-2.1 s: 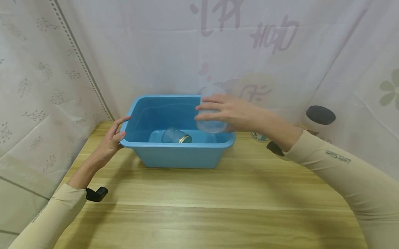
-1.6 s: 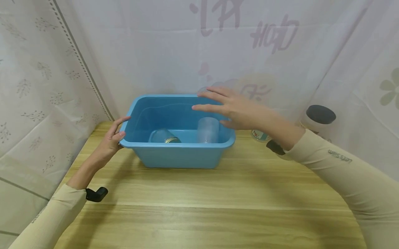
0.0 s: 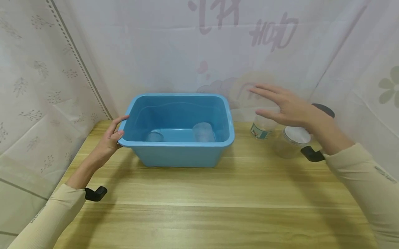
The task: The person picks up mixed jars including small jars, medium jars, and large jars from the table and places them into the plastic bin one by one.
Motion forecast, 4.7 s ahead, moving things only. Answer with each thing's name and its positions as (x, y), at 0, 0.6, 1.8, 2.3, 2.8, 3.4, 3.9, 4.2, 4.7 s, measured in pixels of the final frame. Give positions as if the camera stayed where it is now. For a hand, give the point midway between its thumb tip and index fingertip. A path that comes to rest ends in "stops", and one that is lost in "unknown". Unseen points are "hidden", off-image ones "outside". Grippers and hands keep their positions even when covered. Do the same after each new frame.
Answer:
right hand: (262, 101) (276, 100) (299, 105) (309, 112) (311, 121) (308, 128) (303, 132) stops

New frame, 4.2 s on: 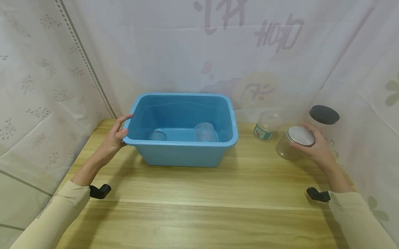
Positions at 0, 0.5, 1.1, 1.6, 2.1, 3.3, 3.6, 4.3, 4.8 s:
clear jar with silver lid: (294, 142) (296, 142) (297, 140) (297, 137) (296, 132) (302, 117) (299, 113) (290, 110) (282, 107)
right hand: (307, 133) (307, 134) (308, 132) (307, 128) (307, 123) (313, 107) (309, 103) (300, 101) (292, 97)

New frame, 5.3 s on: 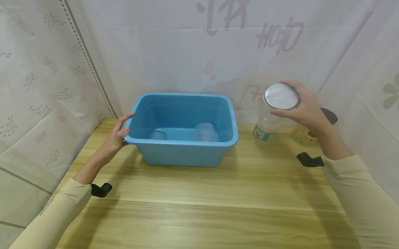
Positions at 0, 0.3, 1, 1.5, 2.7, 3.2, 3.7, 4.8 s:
clear jar with silver lid: (276, 105) (273, 104) (262, 101) (256, 99) (231, 102) (223, 110) (219, 113) (211, 115)
right hand: (285, 97) (279, 96) (267, 97) (258, 96) (233, 103) (223, 112) (221, 118) (214, 129)

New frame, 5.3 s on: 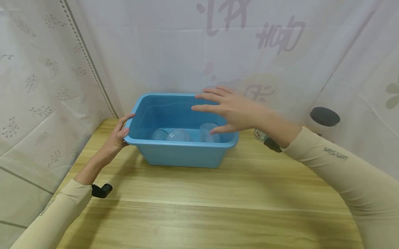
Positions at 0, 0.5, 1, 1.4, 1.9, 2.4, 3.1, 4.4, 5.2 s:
right hand: (209, 123) (220, 114) (232, 114) (247, 113) (265, 109) (273, 107) (279, 108) (284, 111) (282, 115)

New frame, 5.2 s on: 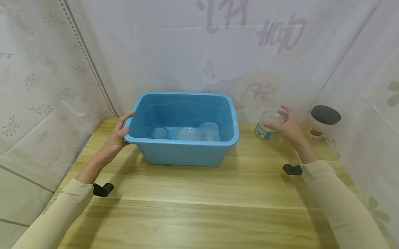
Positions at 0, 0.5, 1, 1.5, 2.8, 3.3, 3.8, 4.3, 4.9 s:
clear jar with teal label: (268, 126) (268, 126) (269, 126) (270, 124) (276, 117) (275, 111) (272, 108) (268, 105) (262, 100)
right hand: (283, 113) (279, 118) (280, 119) (282, 118) (283, 110) (282, 106) (281, 102) (275, 101) (269, 97)

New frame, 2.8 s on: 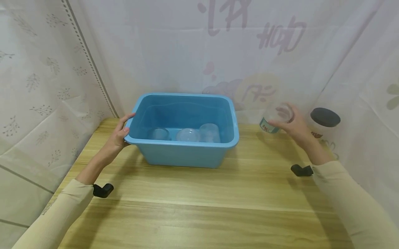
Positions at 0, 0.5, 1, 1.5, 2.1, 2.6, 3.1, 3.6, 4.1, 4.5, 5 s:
clear jar with teal label: (276, 118) (275, 113) (273, 110) (268, 108) (262, 103) (259, 99) (255, 95) (251, 92) (245, 90) (240, 89) (233, 93)
right hand: (283, 112) (282, 107) (281, 104) (275, 103) (269, 99) (265, 96) (260, 94) (255, 91) (249, 89) (244, 90) (237, 94)

